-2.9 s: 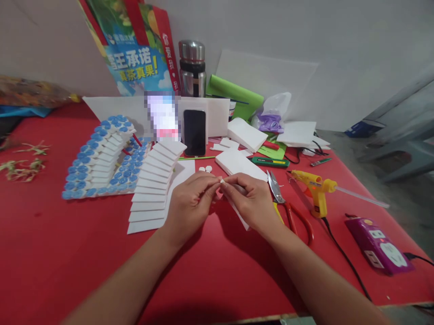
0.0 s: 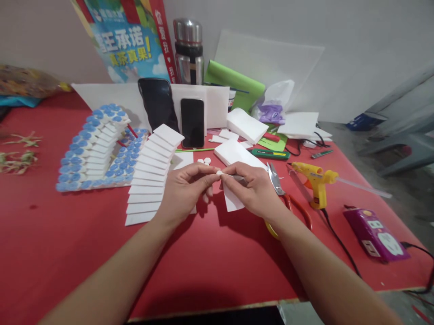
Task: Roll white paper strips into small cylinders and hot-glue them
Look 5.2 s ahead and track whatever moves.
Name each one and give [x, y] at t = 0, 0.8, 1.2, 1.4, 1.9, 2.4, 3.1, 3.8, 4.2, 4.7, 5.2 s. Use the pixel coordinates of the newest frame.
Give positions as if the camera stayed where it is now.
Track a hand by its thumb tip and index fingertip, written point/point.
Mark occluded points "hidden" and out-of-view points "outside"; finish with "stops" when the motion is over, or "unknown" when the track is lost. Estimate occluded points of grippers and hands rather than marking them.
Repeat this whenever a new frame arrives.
white paper strip: [231, 194] [234, 191] [239, 192] [240, 190] [225, 173] [221, 178] [222, 173] [222, 172] [221, 175] [226, 175] [234, 180]
right hand: [222, 175]/[219, 181] [226, 165]/[225, 177] [226, 169]/[220, 178] [226, 169]/[221, 177] [220, 175]/[225, 181] [224, 182]/[221, 188] [223, 177]/[224, 183] [221, 175]/[224, 181] [224, 178]/[222, 183] [223, 177]/[225, 182] [233, 156]/[219, 178]

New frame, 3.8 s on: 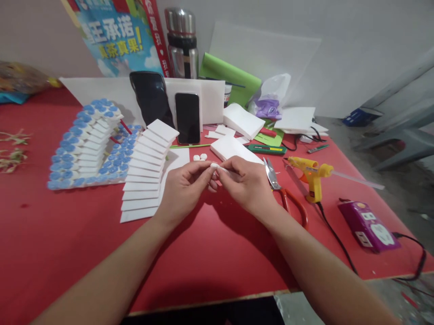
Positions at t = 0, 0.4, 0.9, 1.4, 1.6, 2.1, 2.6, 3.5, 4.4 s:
white paper strip: [218, 167] [216, 170] [221, 171] [229, 175] [229, 177] [221, 170] [215, 173] [222, 181] [210, 175]
left hand: [217, 169]/[220, 167] [220, 175]/[217, 172] [222, 174]/[218, 168] [219, 174]/[215, 171] [220, 175]/[215, 170] [220, 174]/[214, 170] [221, 180]/[212, 170] [220, 178]/[215, 172] [221, 182]/[209, 174]
right hand: [217, 170]/[220, 177] [219, 173]/[218, 178] [218, 172]/[221, 178] [228, 150]/[214, 173] [223, 160]/[213, 172] [215, 172]/[221, 178] [218, 175]/[216, 183] [217, 175]/[217, 187] [220, 177]/[214, 184]

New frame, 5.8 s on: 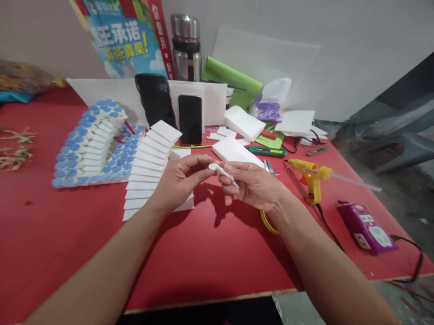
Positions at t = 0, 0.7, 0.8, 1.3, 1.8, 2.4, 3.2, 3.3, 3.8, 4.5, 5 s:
white paper strip: [221, 172] [219, 167] [219, 167] [218, 169] [216, 174] [218, 167] [217, 172] [216, 172] [212, 175] [212, 172] [215, 170]
left hand: [217, 171]/[217, 164] [219, 170]/[217, 164] [221, 170]/[216, 165] [223, 171]/[215, 168] [225, 181]/[214, 177] [220, 174]/[215, 169] [220, 178]/[217, 175] [220, 179]/[216, 174] [220, 182]/[216, 174] [216, 175]/[219, 168] [218, 175]/[216, 168]
right hand: [223, 166]/[214, 167] [218, 170]/[223, 174] [219, 170]/[224, 175] [221, 174]/[223, 178] [224, 178]/[222, 184] [218, 171]/[224, 171] [216, 175]/[218, 176] [218, 175]/[219, 177] [219, 178]/[216, 182] [218, 169]/[211, 170] [215, 171]/[222, 178]

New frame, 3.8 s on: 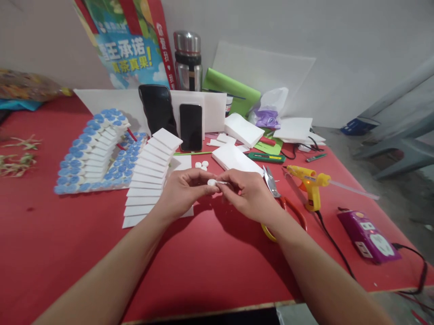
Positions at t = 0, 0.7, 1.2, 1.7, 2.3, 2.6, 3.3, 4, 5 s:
left hand: [220, 190]/[216, 181] [217, 183]/[219, 176] [218, 183]/[217, 176] [223, 189]/[213, 182] [221, 185]/[223, 179] [222, 182]/[224, 182] [221, 186]/[224, 180] [213, 180]/[212, 182] [219, 185]/[217, 179]
right hand: [219, 186]/[216, 189] [219, 177]/[211, 178] [216, 179]/[222, 185] [223, 183]/[219, 190] [220, 182]/[217, 190] [220, 178]/[222, 185] [223, 183]/[220, 188] [219, 180]/[216, 173] [220, 180]/[220, 182]

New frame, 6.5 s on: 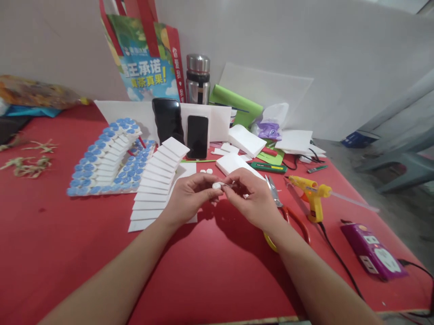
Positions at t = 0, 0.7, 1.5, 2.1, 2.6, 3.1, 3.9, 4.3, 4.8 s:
left hand: [223, 190]/[222, 184] [224, 188]/[222, 182] [222, 187]/[222, 190] [226, 185]/[224, 187] [229, 187]/[228, 187] [228, 193]/[226, 196] [231, 193]/[227, 194] [228, 190]/[225, 190] [223, 187]/[223, 184]
right hand: [224, 187]/[224, 188] [224, 186]/[224, 184] [226, 188]/[228, 191] [227, 190]/[228, 192] [229, 183]/[236, 191] [231, 196]/[227, 196] [227, 189]/[231, 184] [224, 184]/[224, 183] [223, 184]/[223, 188]

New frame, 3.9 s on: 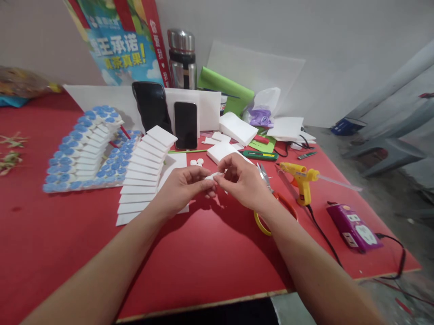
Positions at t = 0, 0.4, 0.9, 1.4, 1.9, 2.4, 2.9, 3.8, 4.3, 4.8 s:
white paper strip: [212, 177] [211, 173] [205, 173] [210, 173] [210, 174] [215, 177] [210, 169] [206, 168] [209, 169] [201, 163]
yellow hot glue gun: [301, 177] [301, 177] [301, 177] [301, 177] [301, 177] [301, 177] [301, 177] [301, 177] [301, 177] [328, 159]
left hand: [220, 181]/[216, 183] [217, 179]/[214, 179] [212, 176]/[211, 173] [210, 177]/[211, 176] [208, 179]/[211, 179] [207, 184]/[213, 187] [212, 173]/[213, 171] [213, 171]/[205, 169] [211, 173]/[204, 174] [203, 169]/[198, 171]
right hand: [216, 177]/[220, 173] [213, 172]/[213, 171] [211, 173]/[212, 177] [206, 178]/[212, 181] [205, 179]/[213, 181] [207, 182]/[215, 186] [216, 176]/[216, 168] [232, 170]/[230, 171] [295, 188]/[302, 191] [305, 166]/[297, 169]

